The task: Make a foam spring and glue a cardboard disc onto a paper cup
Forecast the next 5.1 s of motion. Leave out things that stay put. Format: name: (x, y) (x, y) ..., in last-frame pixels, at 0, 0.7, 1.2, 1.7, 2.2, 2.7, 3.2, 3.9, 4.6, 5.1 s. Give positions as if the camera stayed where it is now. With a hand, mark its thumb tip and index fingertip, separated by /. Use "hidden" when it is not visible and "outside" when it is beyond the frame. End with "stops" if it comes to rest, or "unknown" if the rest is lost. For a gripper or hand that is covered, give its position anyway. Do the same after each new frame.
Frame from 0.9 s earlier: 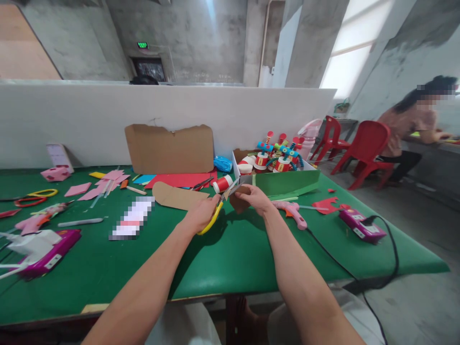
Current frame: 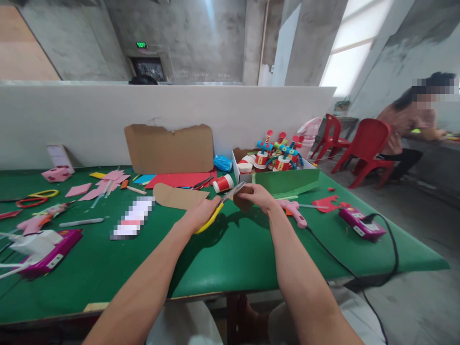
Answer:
left hand: (214, 210)/(218, 207) (215, 203)/(219, 194) (214, 202)/(218, 193) (214, 203)/(218, 194) (214, 205)/(218, 197) (215, 205)/(217, 201) (214, 209)/(218, 205) stops
right hand: (236, 196)/(236, 191) (236, 185)/(236, 182) (235, 186)/(234, 183) (234, 186)/(234, 183) (234, 187)/(235, 184) (236, 189)/(235, 185) (237, 192)/(236, 187) (239, 192)/(238, 187) (237, 194)/(237, 193) (238, 196)/(236, 193)

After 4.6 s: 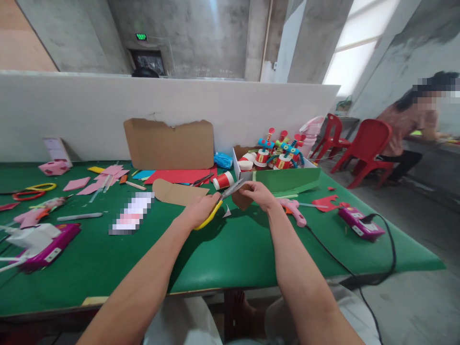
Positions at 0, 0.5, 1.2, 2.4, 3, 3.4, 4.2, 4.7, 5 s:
yellow-handled scissors: (218, 203) (219, 204) (217, 203) (210, 192) (206, 189) (202, 189) (220, 199) stops
small brown cardboard piece: (241, 196) (243, 196) (241, 195) (241, 196) (229, 197) (226, 185) (248, 178) stops
left hand: (214, 206)/(218, 203) (210, 212)/(217, 206) (214, 205)/(218, 202) (213, 195)/(213, 189) (221, 195)/(217, 185) (220, 190)/(213, 182) (216, 202)/(219, 189) stops
right hand: (237, 192)/(237, 191) (238, 193)/(237, 191) (239, 189)/(238, 186) (239, 187)/(239, 186) (228, 186)/(228, 183) (219, 191)/(220, 188) (238, 180)/(243, 175) stops

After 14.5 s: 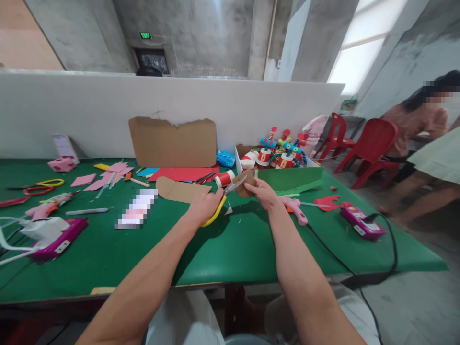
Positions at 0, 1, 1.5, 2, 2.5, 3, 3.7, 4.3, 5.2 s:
yellow-handled scissors: (223, 199) (220, 198) (222, 196) (224, 190) (222, 193) (222, 204) (219, 227) stops
small brown cardboard piece: (245, 183) (243, 177) (245, 177) (238, 173) (235, 175) (235, 183) (236, 205) stops
left hand: (219, 198)/(219, 195) (217, 200)/(219, 193) (218, 198)/(221, 192) (220, 191)/(224, 186) (218, 192)/(221, 184) (215, 202)/(217, 197) (215, 224)/(218, 208) (214, 222)/(216, 207) (214, 222)/(215, 216)
right hand: (242, 185)/(242, 179) (240, 177)/(241, 175) (240, 175)/(242, 173) (234, 175)/(236, 174) (231, 177)/(233, 175) (232, 185)/(233, 182) (231, 209)/(233, 203) stops

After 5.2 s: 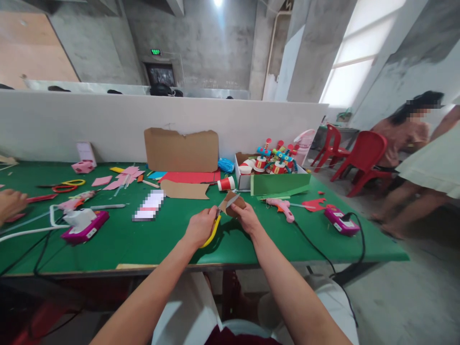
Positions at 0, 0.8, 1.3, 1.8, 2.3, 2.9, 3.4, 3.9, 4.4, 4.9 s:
left hand: (215, 216)/(216, 212) (215, 219)/(215, 216) (214, 219)/(215, 212) (214, 217)/(215, 215) (213, 218)/(214, 215) (215, 217)/(216, 214) (212, 220)/(213, 217) (214, 221)/(216, 217) (214, 222)/(216, 217) (210, 225)/(213, 219)

